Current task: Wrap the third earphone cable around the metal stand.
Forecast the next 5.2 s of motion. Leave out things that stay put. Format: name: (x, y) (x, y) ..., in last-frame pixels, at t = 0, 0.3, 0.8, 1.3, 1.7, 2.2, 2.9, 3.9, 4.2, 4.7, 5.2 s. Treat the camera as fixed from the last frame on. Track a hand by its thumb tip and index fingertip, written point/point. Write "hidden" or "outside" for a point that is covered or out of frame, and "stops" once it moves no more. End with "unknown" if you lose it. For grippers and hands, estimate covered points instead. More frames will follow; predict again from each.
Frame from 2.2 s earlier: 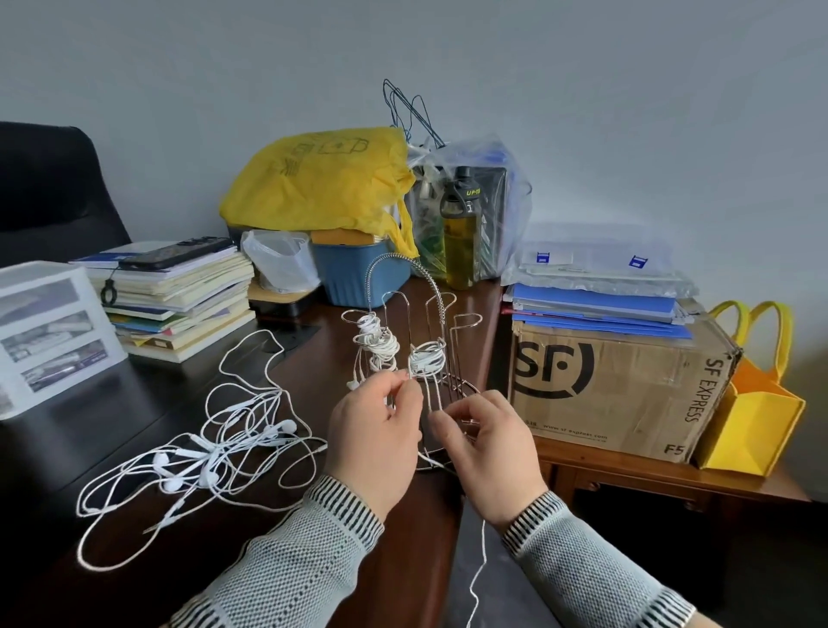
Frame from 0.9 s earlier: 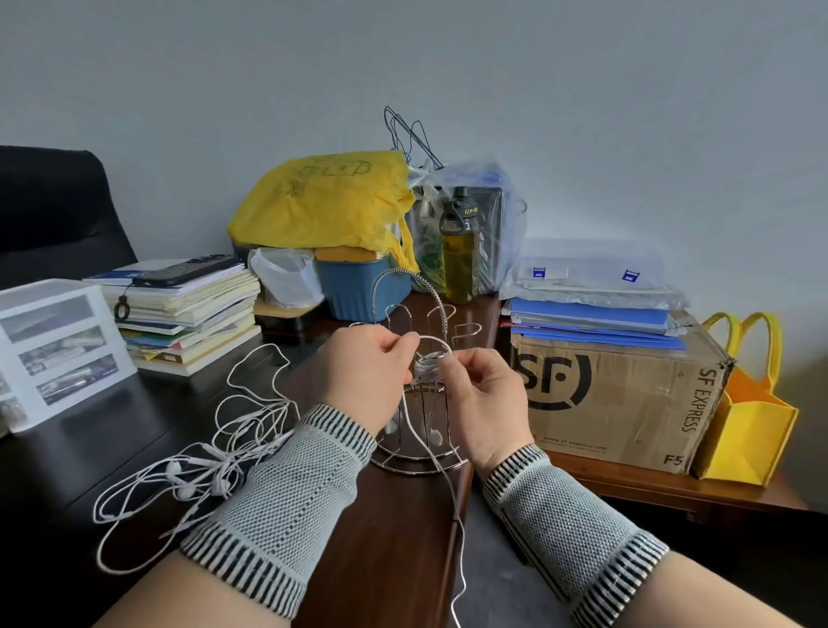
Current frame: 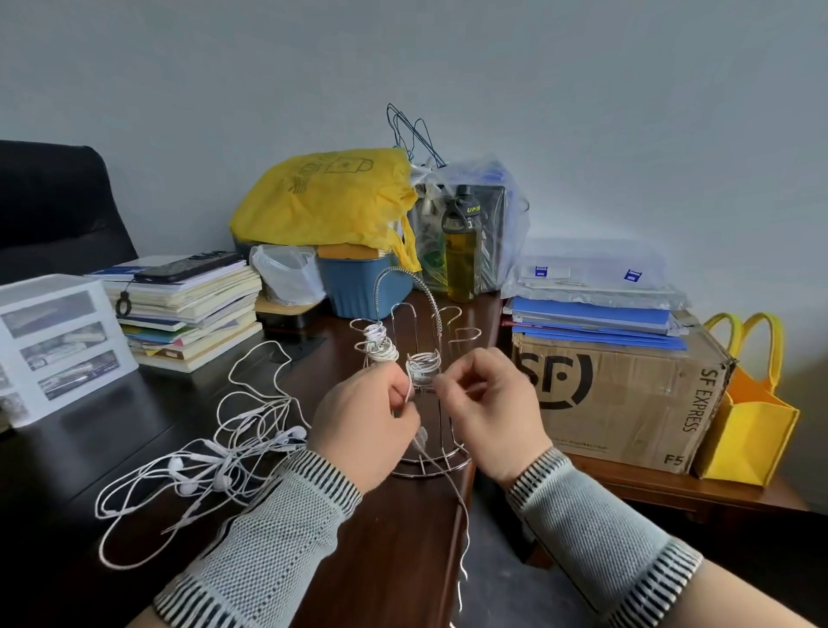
white earphone cable: (422, 375) (422, 375) (425, 373) (428, 377) (430, 375) (428, 378) (430, 384) (431, 378) (430, 378) (434, 379) (437, 382)
left hand: (412, 397)/(408, 399) (422, 403)/(419, 406) (411, 369)/(411, 371) (404, 361)/(414, 392) (393, 386)/(417, 396) (419, 399)/(412, 423) (404, 429)/(409, 437) (402, 389)/(401, 437) (423, 403)/(426, 450) (407, 391)/(411, 415) (409, 356)/(411, 371)
right hand: (438, 375)/(446, 385) (429, 395)/(412, 371) (440, 372)/(442, 379) (454, 353)/(442, 378) (447, 342)/(449, 372) (444, 368)/(446, 371) (442, 378)/(444, 380) (448, 350)/(455, 374) (441, 398)/(430, 389) (445, 386)/(441, 383) (461, 364)/(457, 380)

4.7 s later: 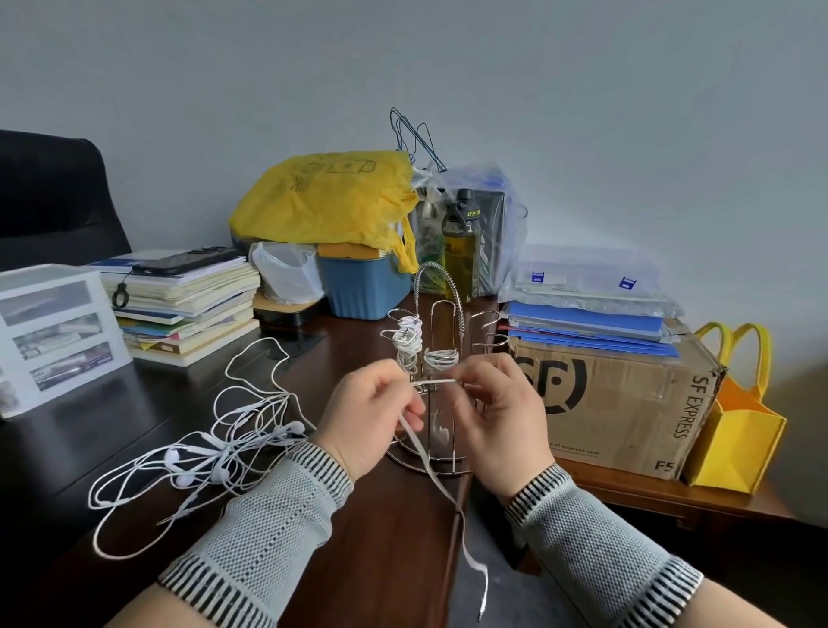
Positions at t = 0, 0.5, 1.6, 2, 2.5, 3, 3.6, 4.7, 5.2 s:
left hand: (409, 385)/(414, 409) (413, 350)/(414, 365) (407, 393)/(423, 408) (438, 402)/(429, 414) (423, 396)/(428, 397) (409, 348)/(411, 388) (398, 386)/(417, 421) (416, 392)/(420, 411) (431, 371)/(429, 360)
right hand: (447, 381)/(443, 378) (463, 360)/(459, 376) (461, 371)/(462, 369) (424, 406)/(416, 380) (450, 373)/(454, 379) (463, 356)/(452, 383) (458, 354)/(454, 386) (439, 387)/(443, 392) (455, 378)/(461, 384)

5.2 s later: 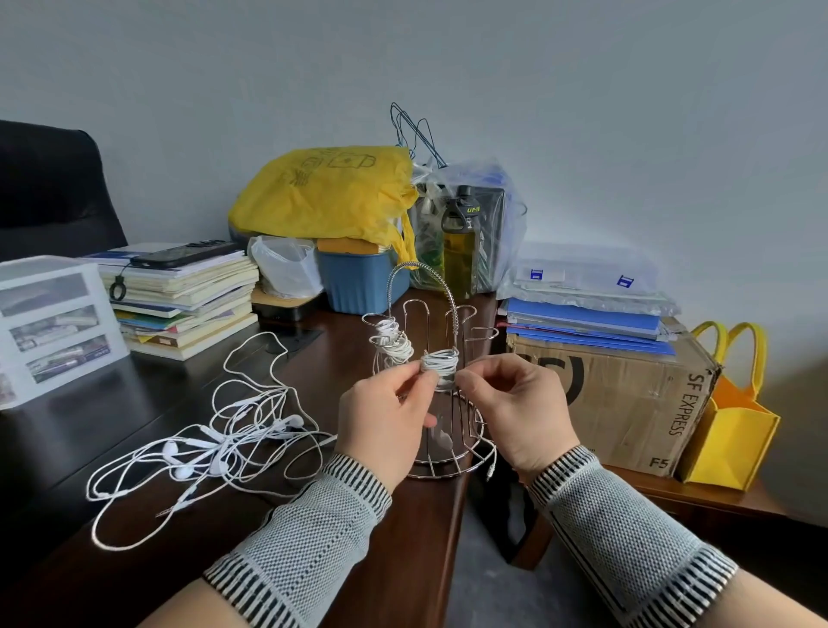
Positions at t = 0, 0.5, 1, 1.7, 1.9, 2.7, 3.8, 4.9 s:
left hand: (431, 366)/(429, 355) (437, 370)/(434, 365) (417, 360)/(418, 396) (465, 398)/(469, 407) (456, 392)/(460, 391) (432, 346)/(432, 357) (400, 360)/(406, 400) (404, 376)/(416, 404)
right hand: (455, 373)/(461, 379) (477, 378)/(480, 388) (506, 370)/(509, 381) (477, 408)/(482, 417) (470, 403)/(446, 381) (458, 356)/(459, 374) (458, 351)/(456, 378) (462, 367)/(462, 373)

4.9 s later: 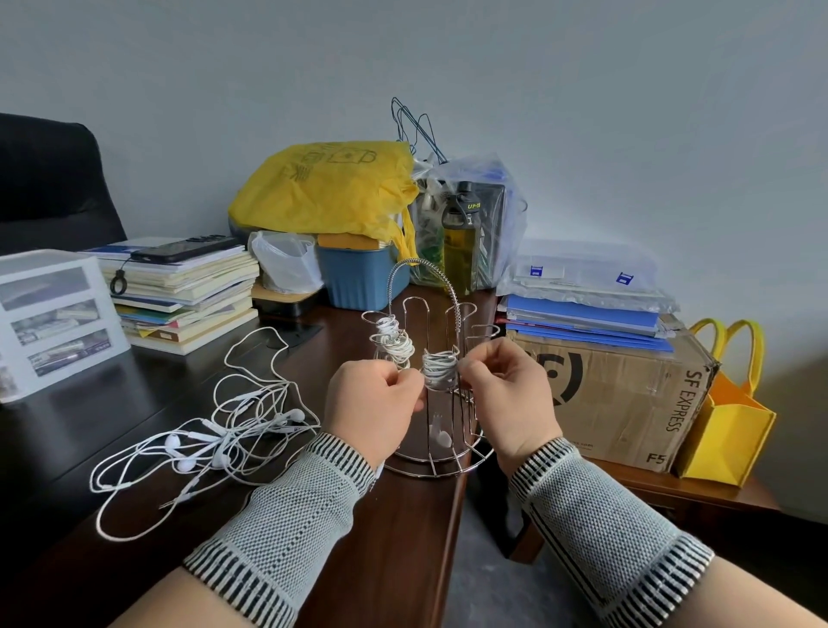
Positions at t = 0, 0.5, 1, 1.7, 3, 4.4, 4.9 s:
left hand: (405, 371)/(417, 398) (426, 382)/(418, 407) (432, 385)/(430, 396) (448, 312)/(453, 312) (412, 390)/(417, 388) (429, 374)/(452, 351) (430, 373)/(443, 357)
right hand: (462, 362)/(462, 368) (440, 388)/(433, 378) (431, 380)/(432, 376) (455, 358)/(456, 377) (439, 394)/(446, 393) (442, 374)/(447, 376) (439, 374)/(459, 387)

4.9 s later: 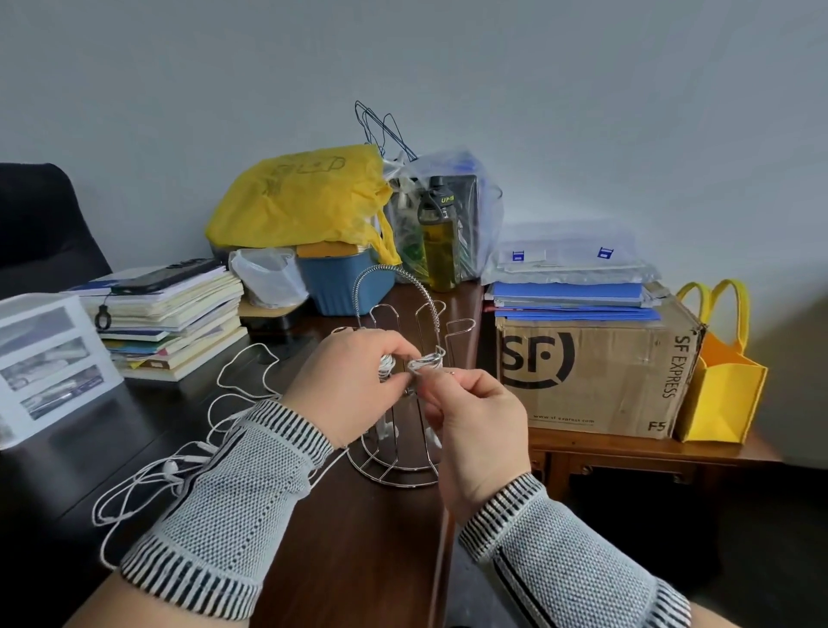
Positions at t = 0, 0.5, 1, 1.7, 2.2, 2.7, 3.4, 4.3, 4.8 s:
white earphone cable: (426, 366) (424, 376) (426, 379) (428, 379) (421, 380) (428, 387) (429, 386) (426, 376) (423, 370)
left hand: (410, 370)/(421, 353) (396, 372)/(430, 362) (416, 369)/(427, 361) (418, 364)/(427, 367) (428, 381)/(426, 367) (431, 374)/(423, 360) (400, 384)/(414, 425) (417, 352)/(417, 377) (392, 358)/(416, 389)
right hand: (417, 371)/(435, 381) (415, 383)/(416, 383) (412, 388)/(417, 394) (412, 398)/(418, 392) (424, 383)/(424, 385) (458, 372)/(450, 374) (455, 350)/(451, 394) (427, 342)/(440, 365) (436, 340)/(440, 369)

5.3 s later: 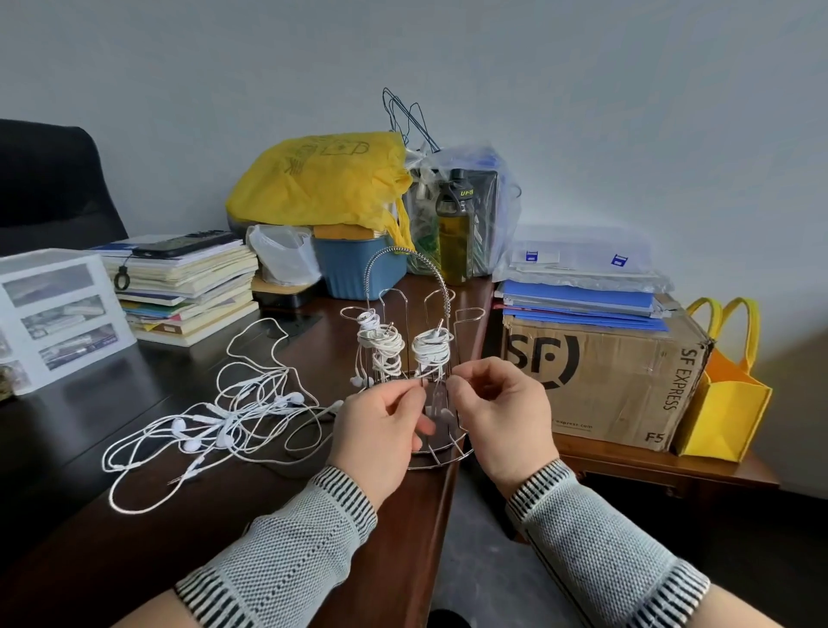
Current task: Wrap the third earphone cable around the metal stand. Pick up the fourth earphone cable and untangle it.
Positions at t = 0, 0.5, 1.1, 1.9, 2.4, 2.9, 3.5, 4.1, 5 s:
white earphone cable: (431, 354) (431, 352) (432, 353) (391, 296) stops
metal wire stand: (413, 360) (413, 360) (413, 360) (414, 335) (402, 325) (408, 321) stops
left hand: (417, 384)/(434, 378) (417, 373)/(435, 381) (420, 374)/(429, 383) (372, 347)/(375, 346) (396, 369)/(401, 367) (390, 375)/(384, 356) (392, 385)/(398, 386) (391, 378)/(402, 362) (397, 382)/(411, 371)
right hand: (448, 378)/(449, 378) (429, 368)/(432, 386) (435, 389)/(443, 402) (414, 386)/(420, 358) (405, 382)/(420, 352) (403, 382)/(416, 362) (411, 385)/(427, 368) (407, 379)/(426, 368) (406, 379)/(422, 362)

